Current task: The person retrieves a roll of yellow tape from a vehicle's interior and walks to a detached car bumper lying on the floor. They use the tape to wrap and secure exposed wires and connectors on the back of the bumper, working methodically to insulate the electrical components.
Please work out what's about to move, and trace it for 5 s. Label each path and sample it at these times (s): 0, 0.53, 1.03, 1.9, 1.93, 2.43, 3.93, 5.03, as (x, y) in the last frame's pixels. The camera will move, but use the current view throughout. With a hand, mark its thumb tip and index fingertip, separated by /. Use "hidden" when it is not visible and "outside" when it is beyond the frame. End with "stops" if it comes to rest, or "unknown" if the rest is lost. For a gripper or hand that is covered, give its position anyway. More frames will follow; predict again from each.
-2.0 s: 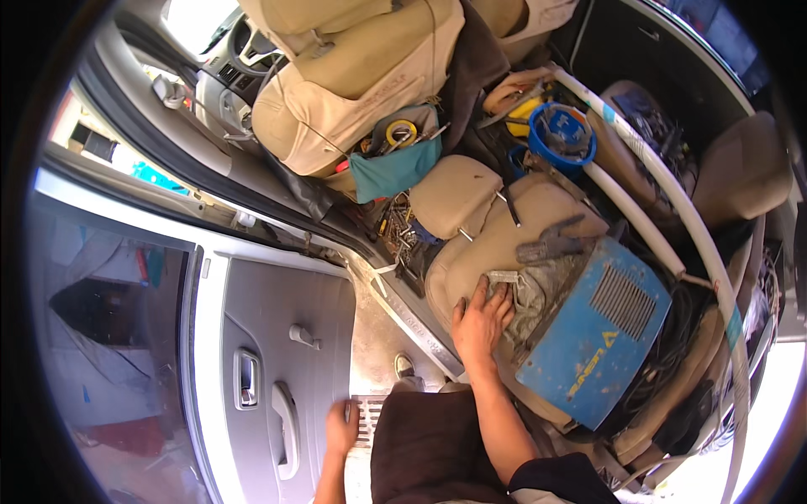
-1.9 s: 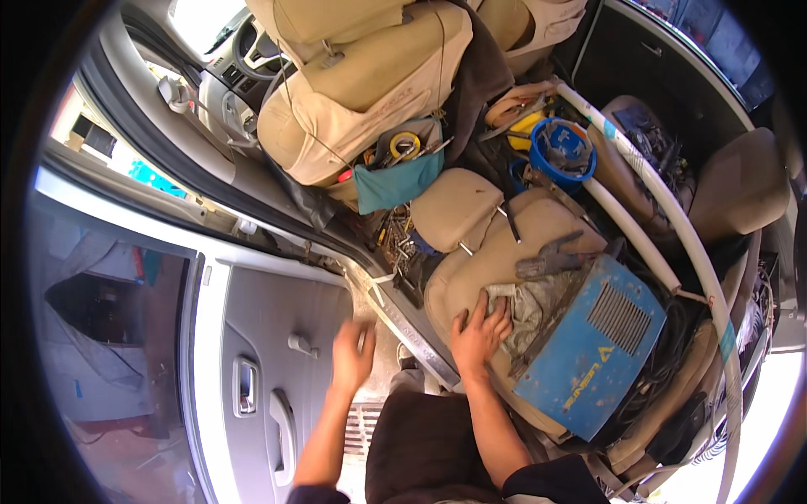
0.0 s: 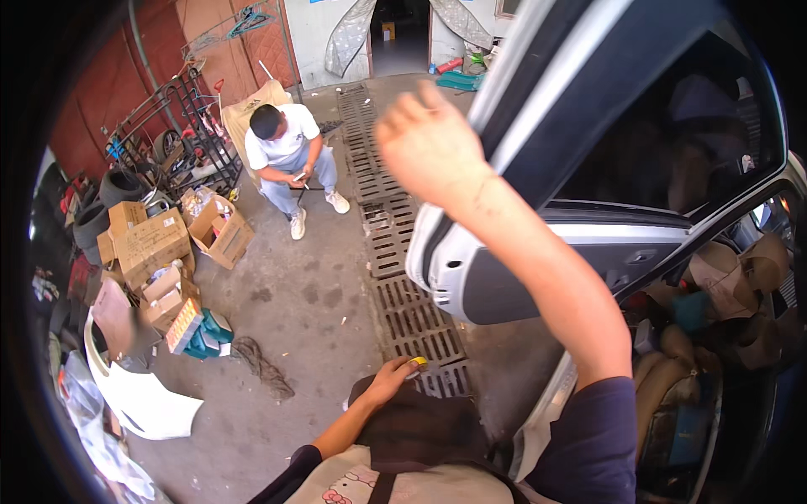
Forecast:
yellow tape roll: (417, 364) (383, 314) (554, 221) (588, 96) (588, 95) (589, 74) (626, 79) (676, 113)
white rear car door: (605, 220) (616, 316) (682, 287) hidden hidden hidden hidden hidden
left hand: (414, 362)/(419, 366) (376, 297)/(403, 310) (541, 201)/(561, 221) (583, 95)/(584, 93) (583, 94)/(583, 92) (586, 76)/(586, 77) (625, 76)/(623, 76) (668, 107)/(669, 110)
right hand: (396, 144)/(397, 136) (562, 371)/(580, 385) (654, 358)/(651, 361) (590, 103)/(593, 96) (590, 102)/(592, 95) (593, 78)/(591, 72) (625, 79)/(625, 80) (675, 113)/(675, 114)

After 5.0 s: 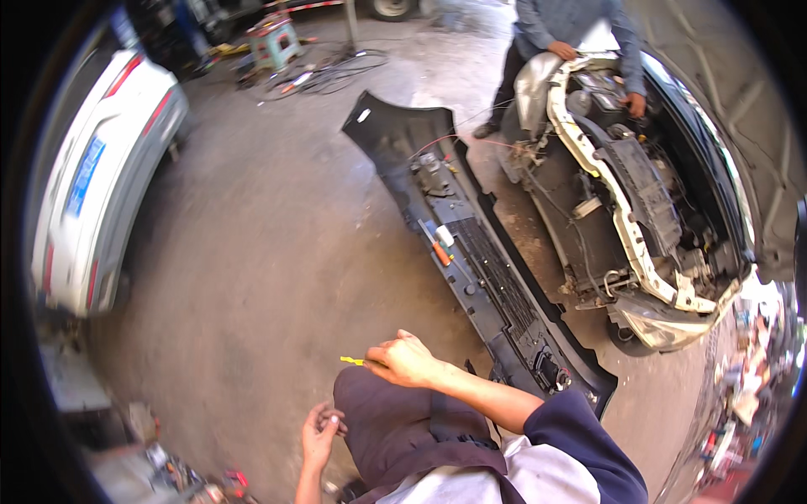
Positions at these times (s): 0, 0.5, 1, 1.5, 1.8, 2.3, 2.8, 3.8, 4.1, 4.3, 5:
yellow tape roll: (369, 364) (395, 243) (414, 192) (415, 181) (405, 166) (432, 176) (441, 172) (441, 173) (435, 173) (430, 177) (409, 194)
left hand: (338, 417)/(331, 401) (349, 166)/(355, 158) (384, 186)/(389, 183) (397, 178)/(400, 177) (422, 176)/(424, 175) (425, 173)/(424, 170) (424, 169)/(422, 169) (426, 170)/(423, 172) (423, 171)/(422, 169) (422, 171)/(424, 166) (420, 175)/(412, 180)
right hand: (374, 366)/(379, 362) (388, 234)/(393, 238) (411, 183)/(411, 189) (421, 175)/(418, 181) (413, 165)/(409, 170) (438, 170)/(434, 176) (445, 163)/(440, 166) (444, 162)/(438, 167) (439, 163)/(433, 167) (432, 168)/(428, 170) (415, 182)/(411, 190)

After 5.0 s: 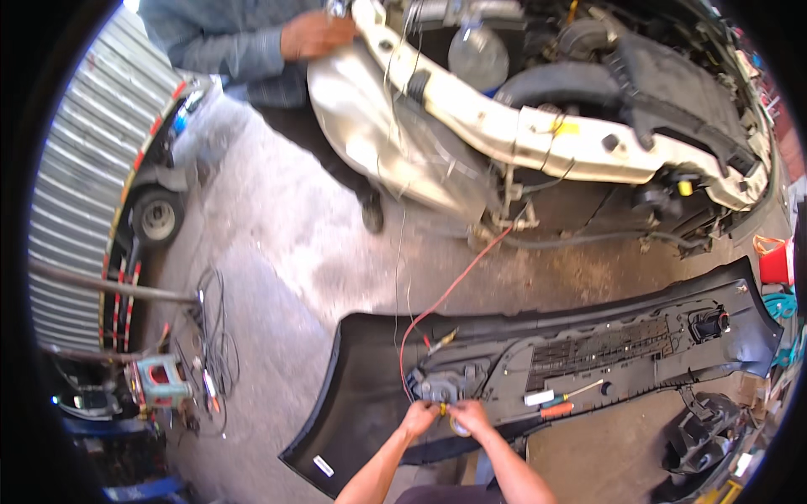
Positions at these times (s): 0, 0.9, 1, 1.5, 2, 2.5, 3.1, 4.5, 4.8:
yellow tape roll: (459, 423) (432, 407) (429, 405) (415, 395) (430, 395) (426, 395) (444, 390) (425, 399) (421, 395)
right hand: (445, 408)/(451, 411) (428, 408)/(427, 405) (428, 411)/(428, 406) (429, 407)/(429, 402) (462, 403)/(462, 406) (425, 388)/(420, 380) (445, 397)/(448, 379) (426, 412)/(426, 405) (419, 411)/(418, 403)

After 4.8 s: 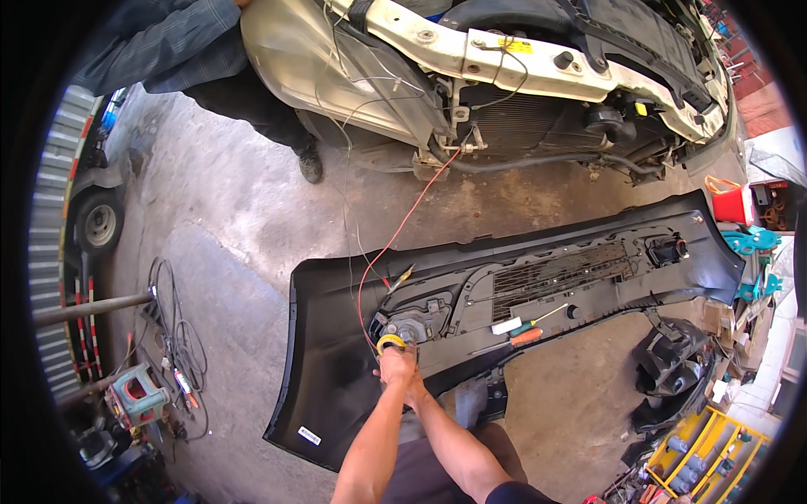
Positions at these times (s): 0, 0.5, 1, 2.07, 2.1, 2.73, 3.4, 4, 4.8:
yellow tape roll: (391, 345) (398, 332) (423, 349) hidden hidden (408, 331) (436, 333) (434, 343) (429, 350)
left hand: (410, 344)/(403, 354) (418, 351)/(414, 352) (413, 353)/(414, 354) (419, 356)/(413, 358) (419, 358)/(413, 359) (414, 347)/(409, 349) (412, 343)/(413, 346) (414, 343)/(417, 343) (413, 350)/(413, 349)
right hand: (392, 363)/(390, 354) (405, 338)/(408, 322) (422, 357)/(432, 343) (392, 353)/(390, 344) (392, 353)/(389, 345) (412, 333)/(414, 318) (443, 335)/(444, 324) (439, 347)/(438, 337) (427, 353)/(432, 345)

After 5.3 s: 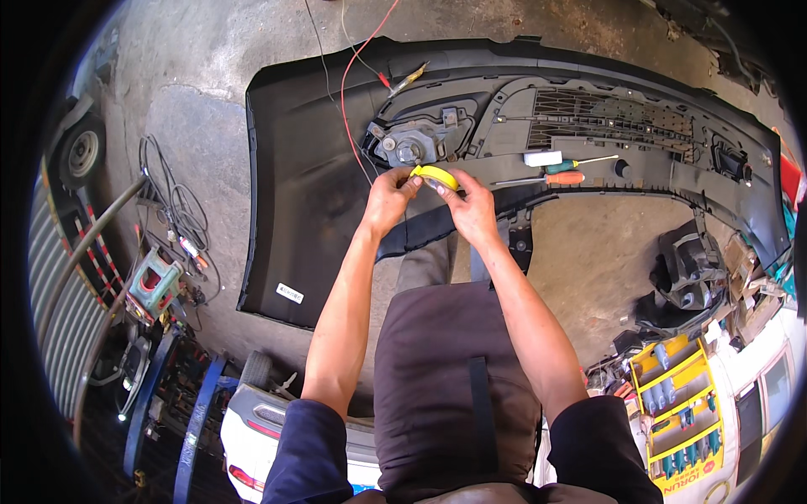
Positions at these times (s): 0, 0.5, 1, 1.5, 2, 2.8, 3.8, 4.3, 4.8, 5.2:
yellow tape roll: (436, 178) (427, 180) (433, 177) (421, 177) (417, 179) (396, 163) (379, 165) (423, 177) (420, 178) (396, 169)
red and black wires with connector: (372, 180) (370, 177) (366, 180) (365, 174) (366, 173) (363, 175) (363, 165) (363, 169) (367, 168) (361, 171)
left hand: (416, 175)/(419, 176) (411, 175)/(410, 171) (409, 178)/(407, 174) (400, 174)/(404, 170) (405, 176)/(405, 176) (410, 176)/(405, 170) (385, 166)/(388, 178) (401, 171)/(394, 171) (404, 171)/(405, 170) (408, 172)/(395, 175)
right hand: (440, 188)/(446, 171) (421, 181)/(424, 171) (422, 172)/(430, 175) (423, 178)/(428, 183) (416, 177)/(407, 174) (426, 162)/(425, 162) (371, 168)/(389, 158) (408, 174)/(423, 173) (428, 180)/(423, 173) (417, 168)/(407, 166)

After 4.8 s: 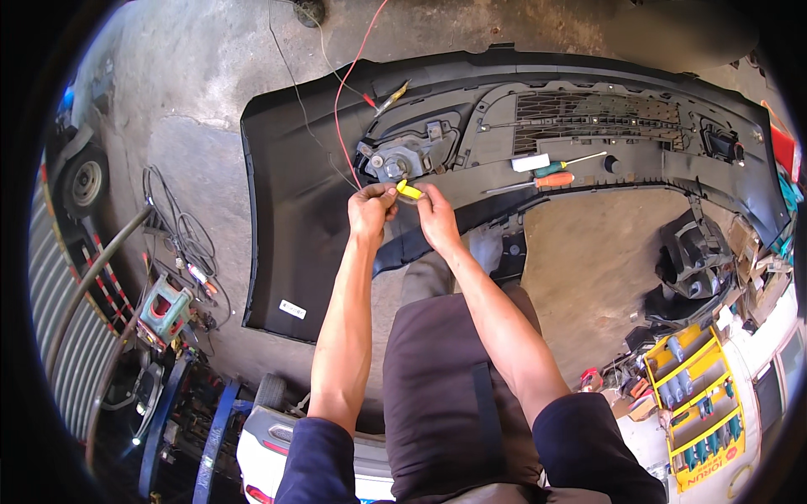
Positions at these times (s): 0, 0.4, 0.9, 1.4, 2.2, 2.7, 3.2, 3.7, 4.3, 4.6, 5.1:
yellow tape roll: (411, 193) (387, 186) (378, 178) (376, 177) hidden hidden (368, 309) (474, 199) (474, 191) (475, 193) (482, 187)
left hand: (395, 188)/(395, 187) (398, 188)/(386, 192) (387, 184)/(393, 185) (382, 182)/(386, 190) (393, 173)/(398, 185) (394, 170)/(397, 184) (387, 164)/(392, 178) (411, 175)/(408, 184) (406, 172)/(402, 173) (401, 176)/(399, 178) (415, 175)/(405, 177)
right hand: (419, 194)/(413, 188) (407, 183)/(398, 182) (376, 180)/(388, 168) (376, 183)/(381, 173) (397, 183)/(408, 195) (401, 205)/(407, 212) (370, 298)/(372, 294) (470, 206)/(474, 188) (468, 203)/(466, 195) (466, 209)/(466, 197) (426, 173)/(426, 171)

